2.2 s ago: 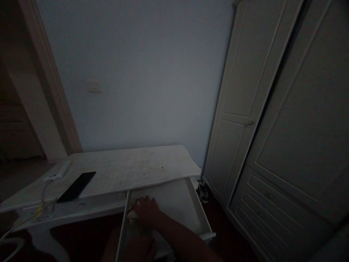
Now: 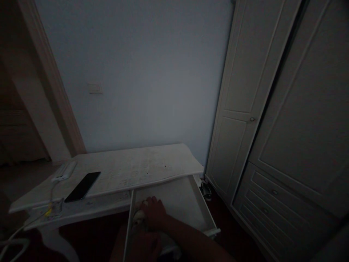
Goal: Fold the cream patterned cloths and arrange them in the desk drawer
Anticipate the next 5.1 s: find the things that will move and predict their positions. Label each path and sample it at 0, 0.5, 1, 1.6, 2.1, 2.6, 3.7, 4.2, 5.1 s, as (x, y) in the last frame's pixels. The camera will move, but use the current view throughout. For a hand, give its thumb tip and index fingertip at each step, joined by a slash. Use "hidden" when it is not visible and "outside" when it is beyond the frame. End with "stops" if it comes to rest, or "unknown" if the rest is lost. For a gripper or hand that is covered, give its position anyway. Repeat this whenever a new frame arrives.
cream patterned cloth: (141, 217) (160, 196) (174, 194) (171, 215) (152, 225) (149, 203) hidden (154, 230) (141, 215)
right hand: (141, 223)/(140, 206) (161, 195)/(162, 185) (178, 191)/(176, 184) (177, 231)/(169, 208) (153, 235)/(148, 222) (149, 206)/(148, 194) unknown

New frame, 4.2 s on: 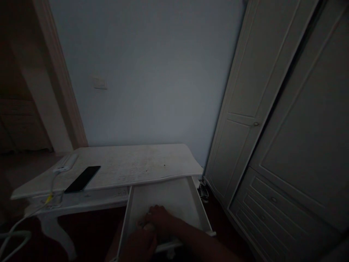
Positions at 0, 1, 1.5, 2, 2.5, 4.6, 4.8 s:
cream patterned cloth: (149, 227) (138, 211) (153, 200) (166, 195) (147, 202) hidden hidden
left hand: (151, 236)/(153, 241) (153, 237)/(154, 241) (152, 236)/(152, 243) (151, 237)/(152, 243) (153, 236)/(153, 243) (144, 223)/(146, 226) (147, 221)/(149, 226)
right hand: (148, 237)/(143, 223) (139, 219)/(139, 205) (153, 201)/(152, 191) (167, 195)/(167, 187) (143, 204)/(145, 193) unknown

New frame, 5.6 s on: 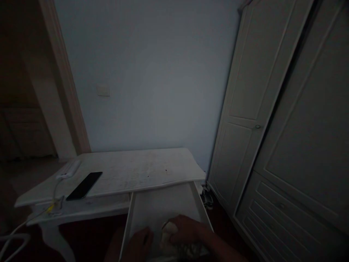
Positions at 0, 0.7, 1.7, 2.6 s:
cream patterned cloth: (176, 240) (166, 245) (157, 244) (165, 247)
left hand: (150, 234)/(152, 234) (151, 246)/(153, 231) (148, 239)/(149, 230) (151, 233)/(151, 233)
right hand: (171, 245)/(165, 236) (161, 251)/(158, 235) (156, 256)/(159, 232) (155, 247)/(158, 239)

